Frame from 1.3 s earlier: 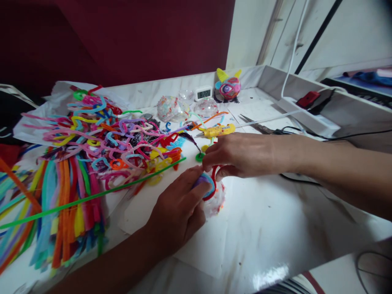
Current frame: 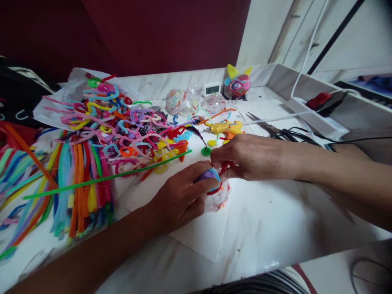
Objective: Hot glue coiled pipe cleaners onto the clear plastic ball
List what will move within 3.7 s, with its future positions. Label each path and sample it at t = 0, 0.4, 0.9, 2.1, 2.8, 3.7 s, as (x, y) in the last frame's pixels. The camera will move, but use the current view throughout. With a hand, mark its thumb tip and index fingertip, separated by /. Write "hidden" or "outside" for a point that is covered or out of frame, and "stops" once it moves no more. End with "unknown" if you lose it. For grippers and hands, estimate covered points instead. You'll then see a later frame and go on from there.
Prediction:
clear plastic ball with blue and purple coil: (214, 188) (215, 190) (217, 189) (224, 194) (224, 197) (223, 197)
red pipe cleaner: (222, 170) (223, 166) (235, 157) stops
left hand: (204, 194)/(223, 187) (202, 195)/(226, 182) (203, 194)/(225, 182) (213, 200)/(231, 178) (214, 204)/(231, 183) (215, 207)/(229, 187)
right hand: (222, 173)/(220, 172) (220, 173)/(215, 166) (225, 204)/(228, 182) (314, 147)/(303, 148) (235, 138)/(236, 133) unknown

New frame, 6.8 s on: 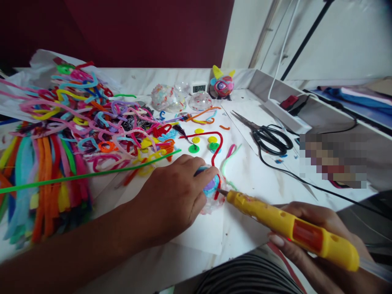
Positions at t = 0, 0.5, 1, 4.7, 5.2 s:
right hand: (277, 241)/(283, 216) (275, 236)/(279, 214) (274, 237)/(280, 219) (277, 236)/(280, 223) (279, 231)/(283, 219)

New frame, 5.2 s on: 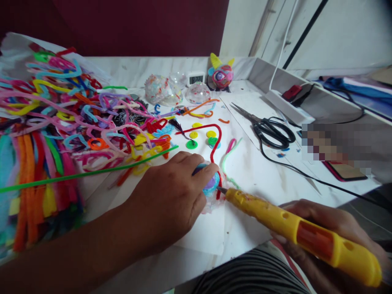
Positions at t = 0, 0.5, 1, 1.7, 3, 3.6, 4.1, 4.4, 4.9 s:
yellow hot glue gun: (299, 231) (319, 182) (287, 180) (282, 180) stops
left hand: (199, 187)/(216, 172) (206, 188)/(215, 174) (204, 188)/(215, 175) (201, 191)/(214, 176) (201, 194)/(212, 182) (203, 195)/(214, 178) (204, 194)/(213, 180) (204, 197)/(215, 179) (204, 195)/(216, 177)
right hand: (285, 231)/(290, 218) (289, 198)/(287, 188) (290, 190)/(281, 187) (236, 196)/(230, 194) (219, 196)/(221, 193) (220, 198)/(221, 194) (219, 197)/(219, 192) (221, 197)/(223, 199) (222, 196)/(223, 197)

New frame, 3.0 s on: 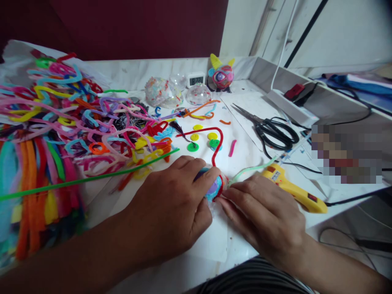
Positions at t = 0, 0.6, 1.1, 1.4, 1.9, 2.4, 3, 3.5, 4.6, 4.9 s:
left hand: (203, 199)/(213, 186) (205, 200)/(216, 182) (206, 199)/(215, 184) (206, 202)/(217, 183) (206, 200)/(218, 181) (205, 199)/(217, 183) (207, 199)/(218, 182) (208, 198)/(218, 183) (206, 198)/(220, 176) (209, 196)/(220, 177)

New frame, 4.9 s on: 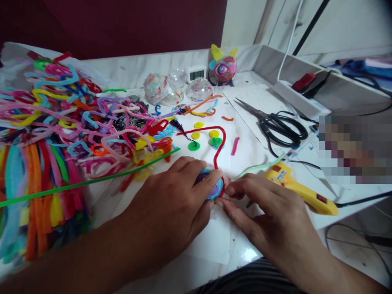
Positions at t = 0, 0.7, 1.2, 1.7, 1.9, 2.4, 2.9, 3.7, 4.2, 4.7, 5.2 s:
right hand: (227, 201)/(230, 200) (231, 203)/(231, 200) (228, 201)/(222, 202) (226, 204)/(224, 206) (226, 205)/(223, 206) (225, 203)/(223, 204) (225, 205)/(222, 203) (223, 203)/(225, 206) (223, 202)/(224, 200) (228, 204)/(225, 204) (244, 191)/(238, 185)

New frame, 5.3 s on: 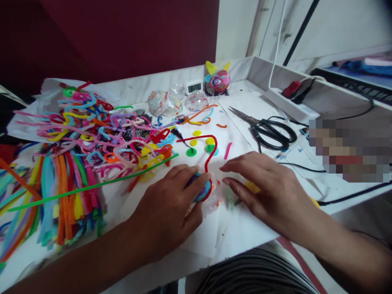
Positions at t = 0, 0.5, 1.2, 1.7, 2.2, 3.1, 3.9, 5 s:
clear plastic ball with blue and purple coil: (207, 191) (201, 198) (191, 204) (188, 204) (188, 206) (182, 200) (184, 200) (195, 196)
red pipe cleaner: (213, 153) (206, 170) (199, 174) (195, 174) (195, 180) (190, 180) (198, 191) (217, 189)
left hand: (198, 201)/(211, 179) (193, 207)/(209, 185) (181, 213)/(192, 187) (177, 216)/(186, 186) (181, 217)/(184, 191) (195, 216)/(167, 181) (185, 225)/(188, 179) (191, 202)/(195, 175)
right hand: (227, 181)/(221, 175) (209, 174)/(202, 173) (199, 180)/(196, 182) (197, 180)/(195, 182) (198, 180)/(194, 180) (193, 182)/(190, 179) (200, 193)/(206, 194) (218, 196)/(214, 187)

